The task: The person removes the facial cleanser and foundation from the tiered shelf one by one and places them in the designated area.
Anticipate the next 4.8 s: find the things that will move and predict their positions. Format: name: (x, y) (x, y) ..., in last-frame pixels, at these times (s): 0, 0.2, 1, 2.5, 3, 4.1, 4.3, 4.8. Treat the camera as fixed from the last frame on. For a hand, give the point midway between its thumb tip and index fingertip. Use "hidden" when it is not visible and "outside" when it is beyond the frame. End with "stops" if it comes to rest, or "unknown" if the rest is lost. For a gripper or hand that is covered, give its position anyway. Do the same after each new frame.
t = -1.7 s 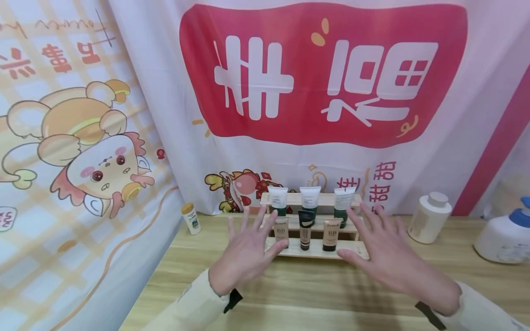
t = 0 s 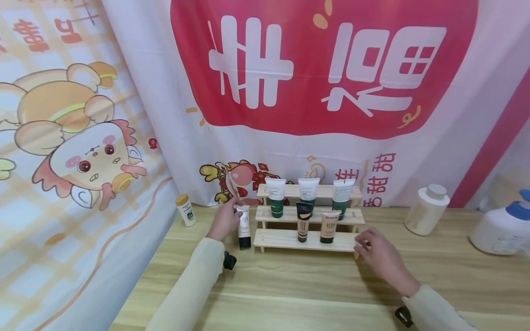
slim black and beige foundation tube: (303, 222) (303, 222) (303, 222) (295, 224) (253, 222) (233, 228) stops
left hand: (239, 208) (243, 208) (238, 202) (291, 210) (250, 205) (231, 213) (230, 212) (246, 199)

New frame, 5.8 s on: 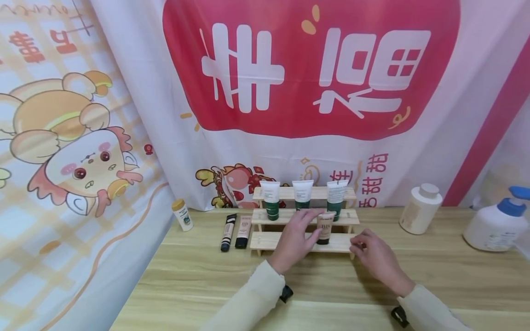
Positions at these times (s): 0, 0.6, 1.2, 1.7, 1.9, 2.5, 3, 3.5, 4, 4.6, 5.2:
beige BB cream tube: (325, 228) (318, 230) (242, 226) (215, 228) stops
white and green cleanser tube: (272, 200) (272, 200) (272, 200) (272, 200) (272, 200) (272, 200) (272, 200) (272, 200) (272, 201) (256, 213) (227, 261)
left hand: (320, 220) (312, 220) (237, 210) (212, 210) (211, 211) (208, 217) (247, 187) (268, 189) (268, 191) (252, 201) (229, 238)

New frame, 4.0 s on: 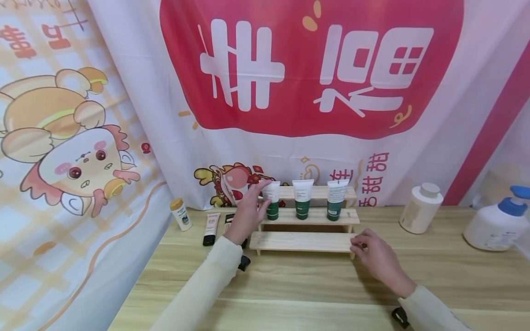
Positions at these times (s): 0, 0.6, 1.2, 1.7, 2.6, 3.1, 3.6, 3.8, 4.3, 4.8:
white and green cleanser tube: (272, 200) (256, 213) (226, 262) (234, 282) (235, 282) (235, 295) stops
white and green cleanser tube: (302, 200) (302, 200) (302, 200) (302, 200) (302, 200) (302, 200) (302, 200) (303, 200) (292, 203) (258, 213)
left hand: (268, 191) (252, 200) (228, 239) (234, 259) (234, 250) (281, 197) (293, 189) (295, 189) (284, 190) (250, 198)

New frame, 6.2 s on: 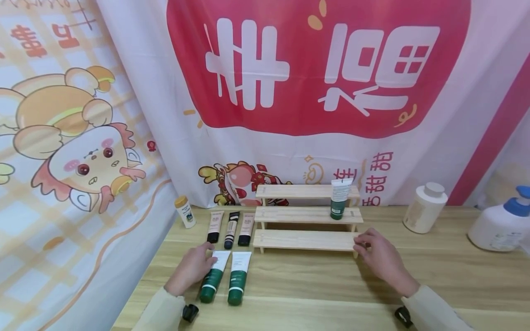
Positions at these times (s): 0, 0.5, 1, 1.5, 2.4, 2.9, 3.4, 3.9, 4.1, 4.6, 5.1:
white and green cleanser tube: (340, 199) (340, 199) (340, 199) (340, 199) (339, 200) (326, 205) (278, 204) (238, 217) (217, 225) (191, 266) (192, 271)
left hand: (211, 253) (217, 235) (258, 207) (307, 199) (332, 191) (318, 193) (269, 193) (229, 204) (208, 210) (189, 240) (190, 249)

